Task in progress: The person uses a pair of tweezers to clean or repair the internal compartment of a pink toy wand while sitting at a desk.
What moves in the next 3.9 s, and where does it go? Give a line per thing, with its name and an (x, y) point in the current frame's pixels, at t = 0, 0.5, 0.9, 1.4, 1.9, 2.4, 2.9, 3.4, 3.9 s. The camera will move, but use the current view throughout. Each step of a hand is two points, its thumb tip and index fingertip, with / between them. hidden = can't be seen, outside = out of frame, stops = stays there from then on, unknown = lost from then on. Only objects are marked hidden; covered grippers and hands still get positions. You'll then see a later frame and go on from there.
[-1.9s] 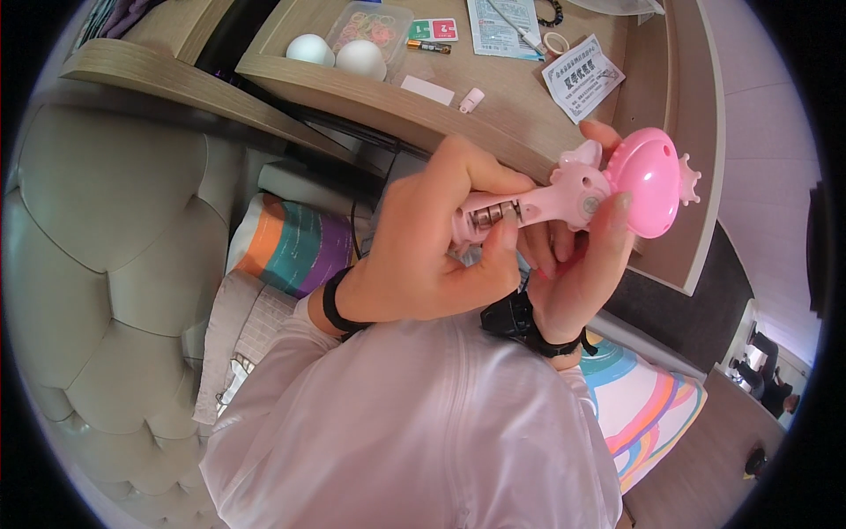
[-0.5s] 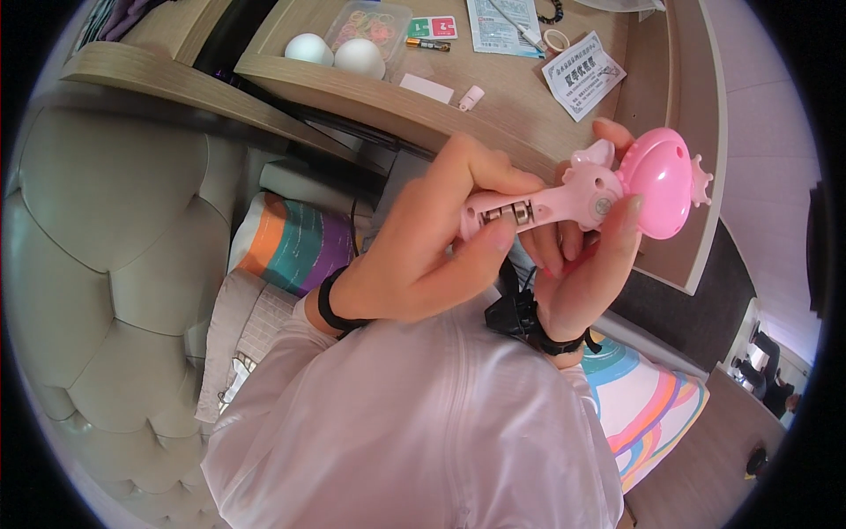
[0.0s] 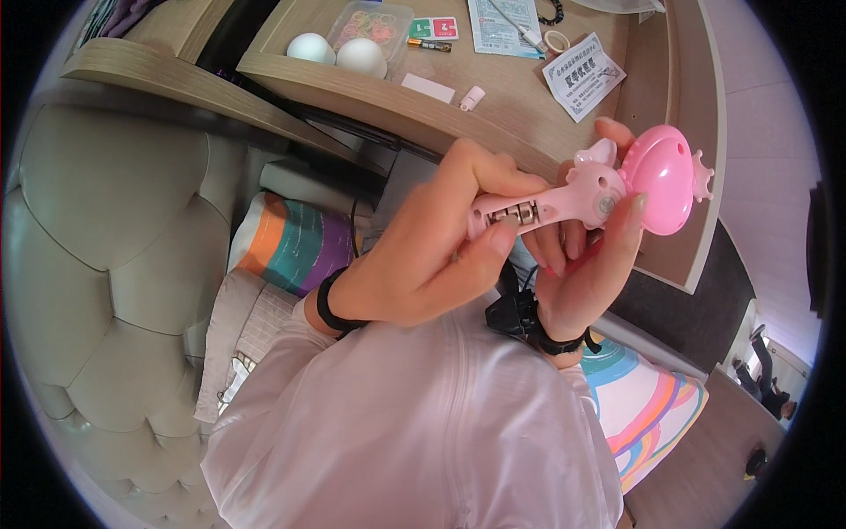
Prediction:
pink toy wand: (598, 193) (567, 176) (558, 173) (560, 176) (561, 176) (559, 177) (556, 180) (344, 90) (326, 142)
red-pink hair clip: hidden (584, 232) hidden hidden hidden hidden hidden (661, 321) (574, 42)
left hand: (508, 232)/(523, 188) (473, 186)/(483, 195) (470, 181)/(477, 231) (482, 187)/(489, 230) (482, 185)/(490, 232) (480, 186)/(493, 235) (479, 189)/(487, 235) (366, 157)/(397, 125) (391, 182)/(382, 168)
right hand: (651, 193)/(587, 122) (555, 243)/(560, 142) (535, 210)/(521, 137) (544, 208)/(525, 163) (548, 205)/(522, 161) (542, 204)/(518, 160) (539, 203)/(512, 163) (630, 302)/(678, 206) (568, 65)/(553, 55)

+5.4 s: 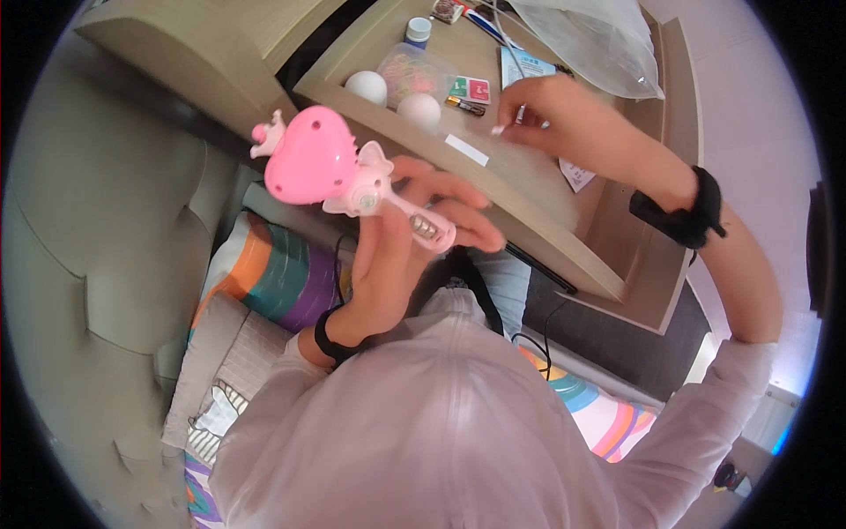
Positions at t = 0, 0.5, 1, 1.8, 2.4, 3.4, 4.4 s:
pink toy wand: (350, 179) (419, 165) (525, 184) (542, 170) (557, 186) (574, 183) (556, 202)
small pink battery cover: (498, 130) (542, 257) (544, 315) (542, 290) (550, 293) (562, 294) (543, 337)
left hand: (385, 208)/(427, 163) (484, 221)/(502, 143) (544, 320)/(579, 207) (563, 302)/(572, 190) (564, 310)/(575, 200) (568, 278)/(580, 182) (540, 314)/(566, 168)
right hand: (518, 139)/(509, 122) (573, 240)/(567, 209) (563, 319)/(574, 289) (567, 296)/(574, 252) (568, 311)/(582, 279) (587, 295)/(599, 266) (581, 294)/(579, 141)

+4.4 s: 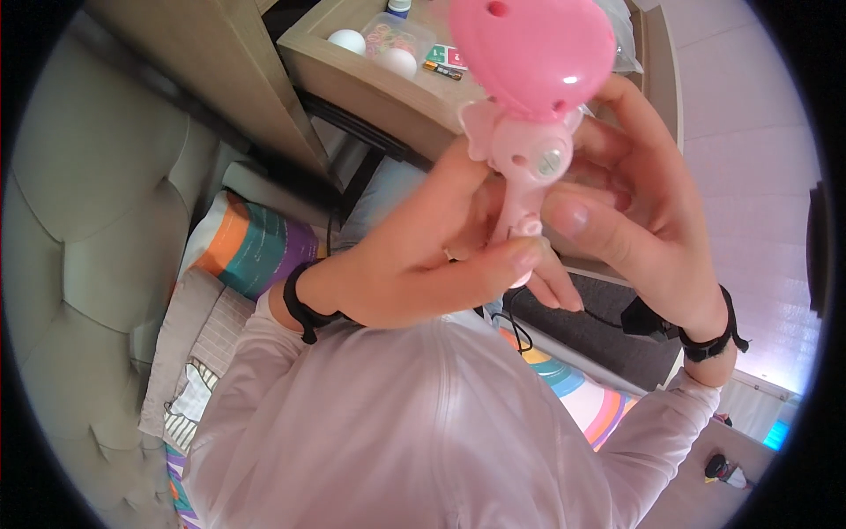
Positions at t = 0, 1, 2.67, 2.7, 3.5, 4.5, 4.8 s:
pink toy wand: (531, 130) (579, 103) (290, 164) (294, 162) (321, 153) (319, 138) (360, 163)
small pink battery cover: (527, 235) (548, 207) (398, 159) (397, 156) (404, 153) (411, 139) (475, 154)
left hand: (523, 247)/(540, 102) (550, 227)/(540, 85) (390, 180)/(389, 128) (400, 177)/(396, 132) (412, 167)/(411, 138) (417, 161)/(410, 110) (491, 204)/(435, 49)
right hand: (565, 222)/(552, 79) (580, 213)/(584, 42) outside outside outside outside (514, 154)/(500, 116)

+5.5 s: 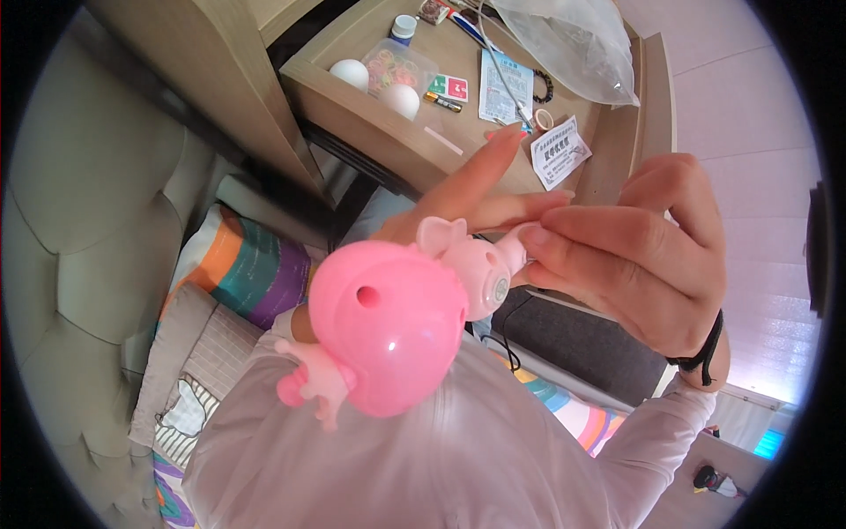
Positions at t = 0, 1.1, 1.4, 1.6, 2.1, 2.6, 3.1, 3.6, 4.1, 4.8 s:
pink toy wand: (443, 294) (453, 293) (454, 264) (455, 246) (460, 256) (455, 235) (455, 247) (414, 307) (438, 315) (447, 292)
small pink battery cover: hidden hidden hidden hidden hidden (552, 262) (546, 270) (542, 276) (558, 278) hidden
left hand: (508, 268)/(506, 140) (487, 284)/(466, 177) (508, 291)/(494, 167) (532, 290)/(524, 164) (521, 283)/(491, 148) (545, 287)/(527, 143) (539, 295)/(522, 147) (559, 248)/(513, 170) (568, 271)/(546, 143) (562, 299)/(519, 138)
right hand: (548, 287)/(560, 237) (549, 256)/(570, 258) (547, 262)/(572, 251) (556, 260)/(579, 254) (608, 247)/(589, 239) (529, 293)/(589, 232) (557, 252)/(570, 245) (549, 274)/(573, 280) (542, 274)/(590, 270) (564, 265)/(595, 263)

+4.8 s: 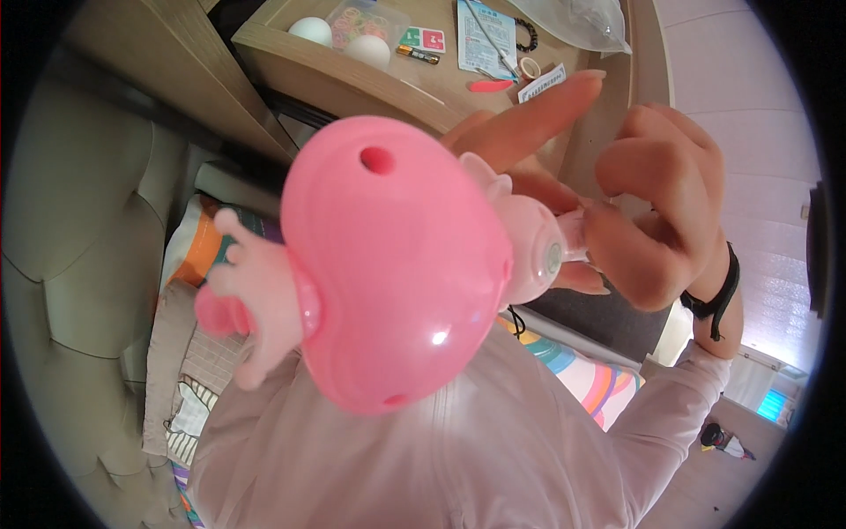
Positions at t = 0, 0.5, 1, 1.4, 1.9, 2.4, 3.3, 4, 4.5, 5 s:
pink toy wand: (443, 258) (456, 233) (446, 255) (453, 277) (445, 270) (446, 286) (431, 278) (342, 210) (359, 198) (381, 175)
small pink battery cover: hidden hidden hidden hidden hidden hidden (567, 240) (447, 196) (473, 184) (497, 179)
red-pink hair clip: (490, 86) (490, 86) (490, 86) (490, 86) (490, 86) (490, 86) (490, 86) (490, 100) (517, 58) (470, 92)
tiny metal screw: hidden hidden hidden hidden hidden hidden (545, 249) (422, 200) (448, 188) (476, 171)
left hand: (574, 260)/(511, 85) (579, 280)/(579, 68) (576, 225)/(561, 109) (536, 195)/(568, 104) (552, 210)/(530, 81) (551, 259)/(600, 121) (556, 306)/(594, 110) (456, 241)/(424, 176) (480, 223)/(450, 157) (509, 217)/(490, 165)
right hand: (570, 221)/(609, 218) (568, 225)/(603, 217) (564, 216)/(598, 220) (533, 221)/(597, 221) (560, 202)/(597, 222) (523, 256)/(589, 227) (603, 280)/(608, 185) (508, 104)/(501, 80) (523, 65)/(536, 53) (524, 109)/(525, 84)

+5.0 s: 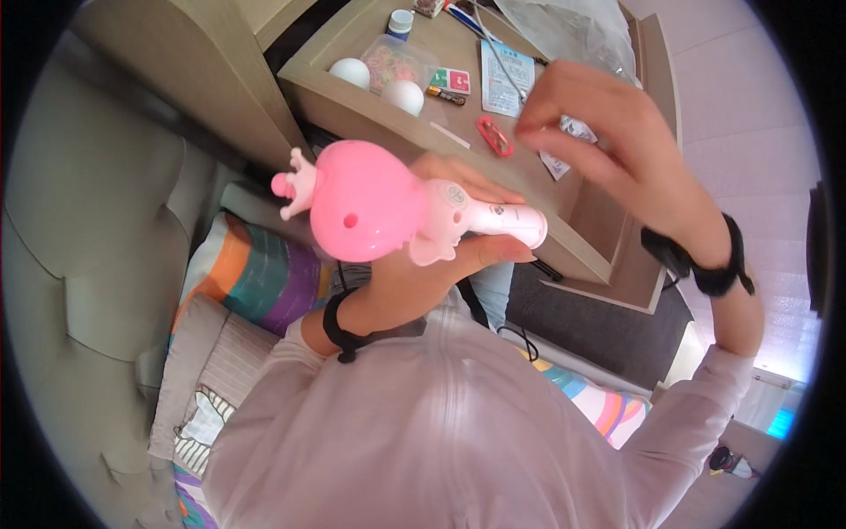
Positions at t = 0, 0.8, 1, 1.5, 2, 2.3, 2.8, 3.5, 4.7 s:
pink toy wand: (412, 212) (467, 254) (467, 249) (470, 258) (462, 263) (473, 255) (466, 262) (405, 257) (485, 322)
small pink battery cover: (517, 218) hidden hidden hidden (561, 280) (561, 281) (563, 281) (511, 257) (582, 294)
red-pink hair clip: (494, 136) (494, 136) (494, 136) (494, 136) (494, 136) (494, 136) (494, 136) (494, 136) (651, 351)
tiny metal screw: (498, 210) hidden hidden hidden (550, 275) (551, 276) (552, 276) (492, 255) (564, 300)
left hand: (527, 253)/(511, 205) (529, 337)/(513, 257) (559, 327)/(535, 257) (563, 322)/(528, 253) (560, 318)/(538, 256) (538, 317)/(505, 229) (557, 325)/(541, 248) (523, 296)/(527, 244) (563, 328)/(587, 292)
right hand: (542, 153)/(544, 129) (550, 266)/(571, 263) (536, 290)/(573, 259) (556, 268)/(575, 255) (570, 279)/(589, 244) (558, 272)/(579, 266) (563, 286)/(593, 250) (567, 146)/(587, 118) (630, 391)/(677, 354)

